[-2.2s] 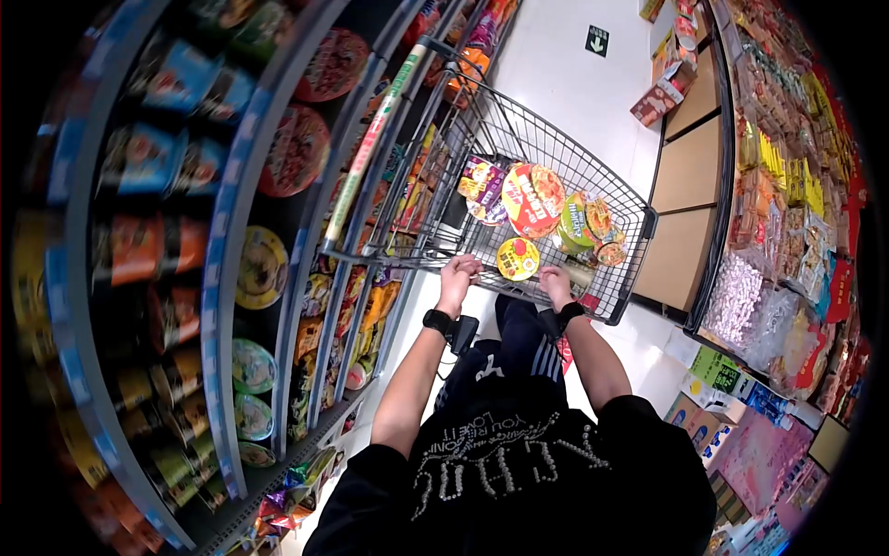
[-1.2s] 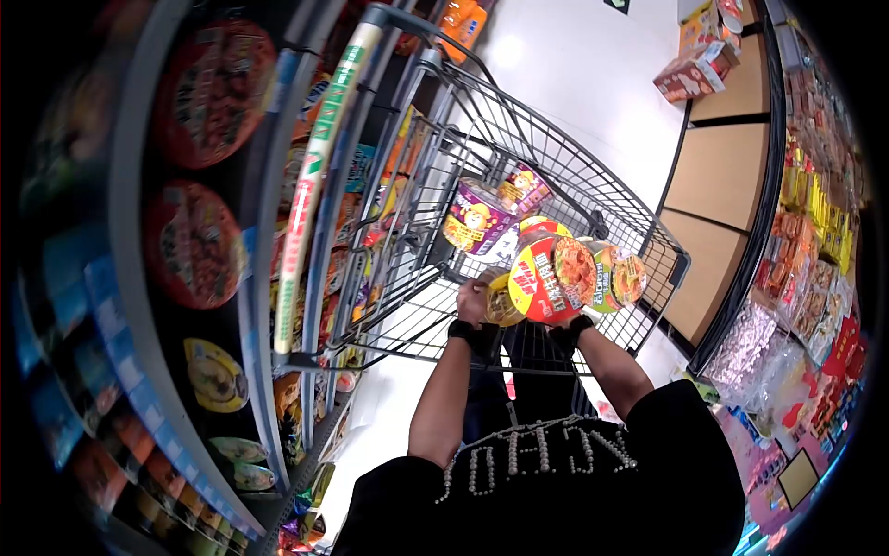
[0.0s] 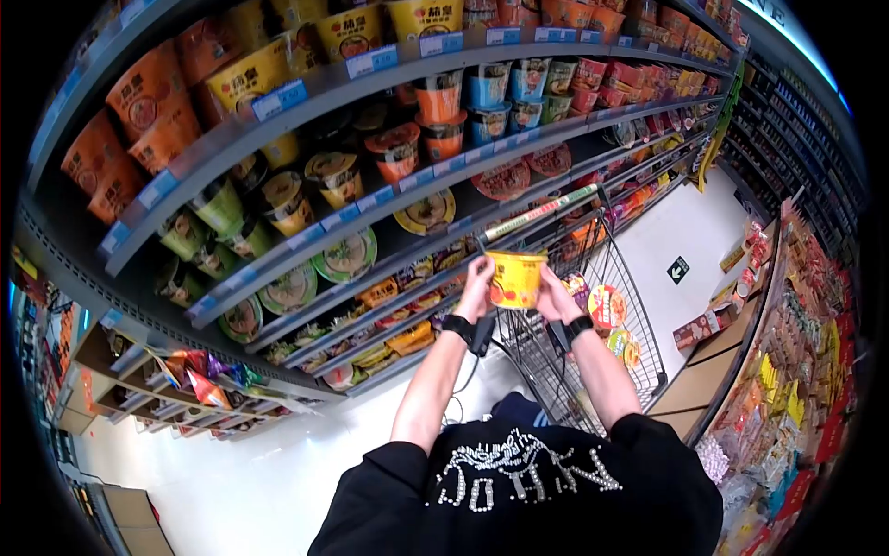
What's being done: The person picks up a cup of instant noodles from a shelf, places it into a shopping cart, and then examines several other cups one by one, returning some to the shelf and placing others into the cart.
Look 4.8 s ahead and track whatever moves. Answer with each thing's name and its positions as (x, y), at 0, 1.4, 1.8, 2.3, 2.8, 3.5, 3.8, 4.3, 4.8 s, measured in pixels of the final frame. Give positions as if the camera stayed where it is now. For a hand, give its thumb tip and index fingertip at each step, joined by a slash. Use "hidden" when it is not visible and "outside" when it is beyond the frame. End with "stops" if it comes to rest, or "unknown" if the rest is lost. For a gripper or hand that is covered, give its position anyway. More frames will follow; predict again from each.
yellow instant noodle cup: (514, 279) (494, 265) (493, 266) (418, 75) (330, 27) (323, 30) (326, 42) (328, 53) (330, 62)
left hand: (492, 256)/(491, 253) (462, 268)/(467, 256) (461, 265)/(468, 256) (357, 60)/(363, 55) (278, 2)/(299, 26) (302, 18)/(284, 26) (302, 40)/(290, 39) (299, 25)/(268, 30) (302, 29)/(267, 54)
right hand: (545, 262)/(529, 258) (530, 247)/(503, 247) (527, 246)/(502, 247) (433, 58)/(425, 55) outside/(319, 9) (325, 4)/(321, 21) (330, 26)/outside (318, 16)/(340, 9) (317, 26)/(344, 11)

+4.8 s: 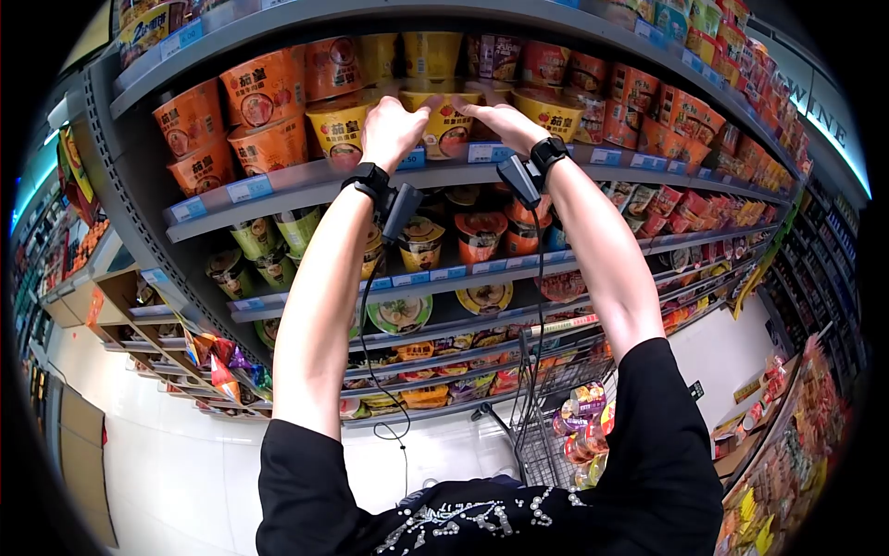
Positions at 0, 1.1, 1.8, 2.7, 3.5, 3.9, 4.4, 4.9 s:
yellow instant noodle cup: (442, 125) (431, 88) stops
red instant noodle cup: (611, 417) (611, 417) (611, 417) (611, 417) (611, 417) (673, 389) (681, 361) (648, 341)
wire shopping cart: (572, 413) (572, 413) (572, 413) (618, 390) (639, 391) (631, 388) stops
left hand: (441, 101)/(397, 107) (527, 427)/(530, 425) (582, 425)/(583, 425) (602, 387)/(603, 386) (625, 363)/(624, 363) (661, 389)/(661, 379) (676, 354)/(667, 350) (627, 329)/(633, 330)
right hand: (454, 102)/(475, 89) (576, 457)/(573, 453) (638, 458)/(637, 453) (630, 437)/(625, 434) (651, 417)/(650, 413) (677, 404)/(685, 393) (691, 363)/(685, 363) (665, 335)/(651, 335)

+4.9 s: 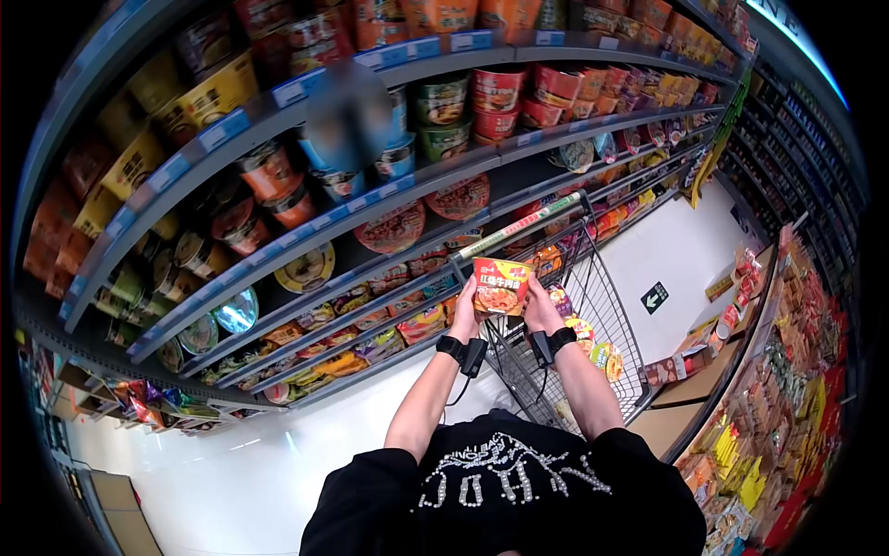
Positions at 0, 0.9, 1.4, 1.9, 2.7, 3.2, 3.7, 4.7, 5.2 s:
red instant noodle cup: (500, 286) (407, 216) outside (341, 33) (357, 28) stops
red instant noodle cup: (574, 339) (574, 339) (574, 339) (574, 339) (574, 339) (574, 339) (574, 339) (561, 319) (491, 301)
left hand: (471, 274)/(486, 271) (396, 197)/(406, 181) (337, 17)/outside (334, 8)/(317, 31) (360, 64)/(347, 43) (476, 337)/(480, 329) (535, 339)/(534, 333) (551, 303)/(549, 298) (468, 293)/(465, 285)
right hand: (533, 271)/(520, 271) (446, 200)/(454, 176) outside (352, 3)/outside (415, 109)/(420, 83) (533, 370)/(530, 365) (572, 358)/(571, 365) (578, 336)/(570, 329) (524, 291)/(508, 286)

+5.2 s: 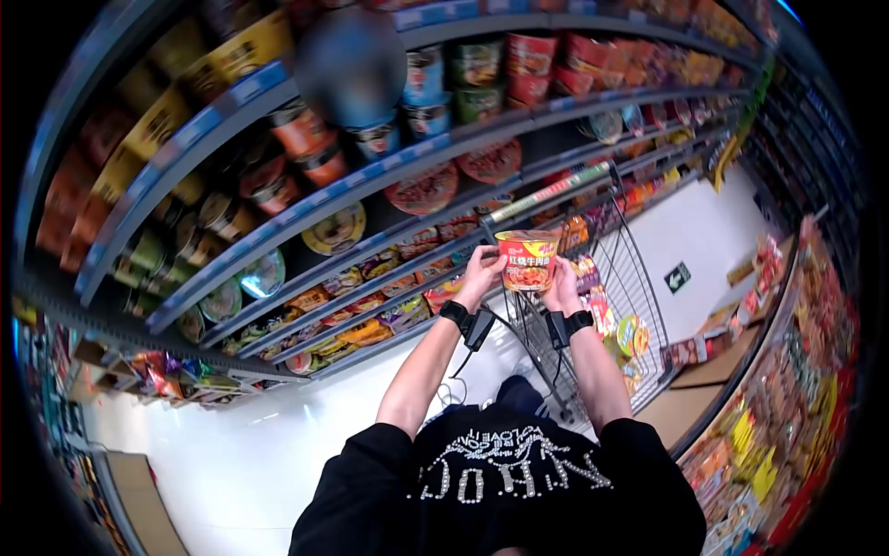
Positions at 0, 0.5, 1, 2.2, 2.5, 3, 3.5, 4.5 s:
red instant noodle cup: (526, 261) (451, 216) (439, 219) outside outside outside outside outside
left hand: (505, 251)/(501, 245) (415, 219)/(416, 201) (403, 220)/(405, 203) outside outside outside (515, 184)/(516, 174) (581, 310)/(581, 310)
right hand: (559, 253)/(544, 247) (490, 202)/(470, 197) (478, 204)/(461, 200) outside outside outside (526, 213)/(521, 208) (600, 322)/(595, 332)

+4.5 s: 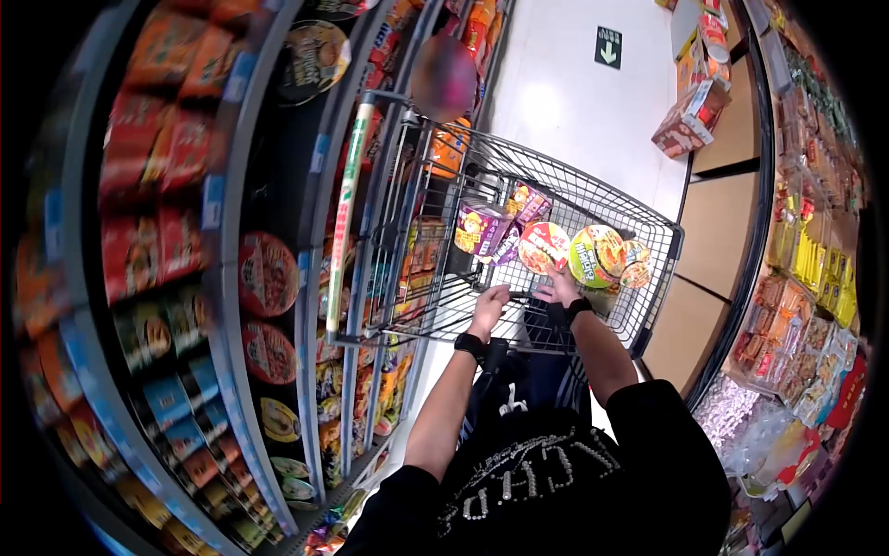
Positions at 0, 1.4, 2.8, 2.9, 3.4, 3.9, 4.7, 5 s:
red instant noodle cup: (543, 247) (409, 375) (144, 541) (141, 536) (135, 512) (127, 492) (133, 487) (128, 482)
left hand: (506, 291)/(509, 283) (390, 346)/(385, 319) (133, 537)/(121, 503) (131, 533)/(122, 497) (130, 516)/(129, 497) (131, 494)/(127, 487) (148, 506)/(144, 499) (203, 488)/(197, 483)
right hand: (547, 261)/(554, 260) (445, 330)/(442, 312) (134, 543)/(104, 501) (131, 542)/(103, 497) (121, 503)/(102, 477) (122, 485)/(91, 476) (133, 503)/(111, 474) (185, 485)/(170, 482)

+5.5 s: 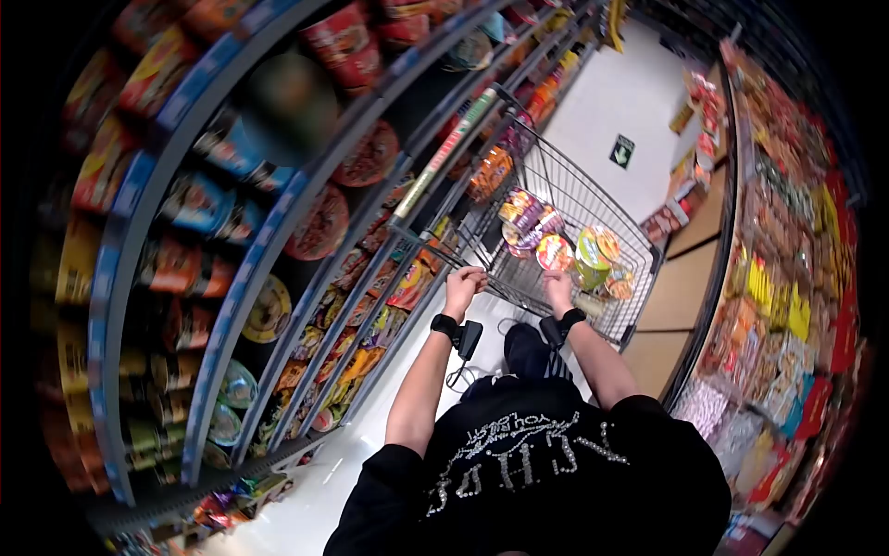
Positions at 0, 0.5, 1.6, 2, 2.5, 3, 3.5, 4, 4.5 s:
red instant noodle cup: (554, 253) (554, 253) (538, 273) (532, 268) (519, 235) (491, 285) (471, 308) (471, 313) (462, 317)
left hand: (477, 269)/(482, 266) (524, 251)/(525, 251) (528, 281)/(525, 279) (513, 270)/(515, 263) (501, 242)/(491, 223) (457, 301)/(454, 288) (445, 335)/(451, 318) (447, 339)/(445, 319) (437, 338)/(435, 320)
right hand: (548, 273)/(542, 267) (559, 272)/(559, 267) (556, 261)/(558, 251) (548, 268)/(544, 256) (544, 248)/(543, 225) (516, 255)/(493, 260) (498, 285)/(478, 289) (498, 294)/(477, 295) (485, 296)/(472, 284)

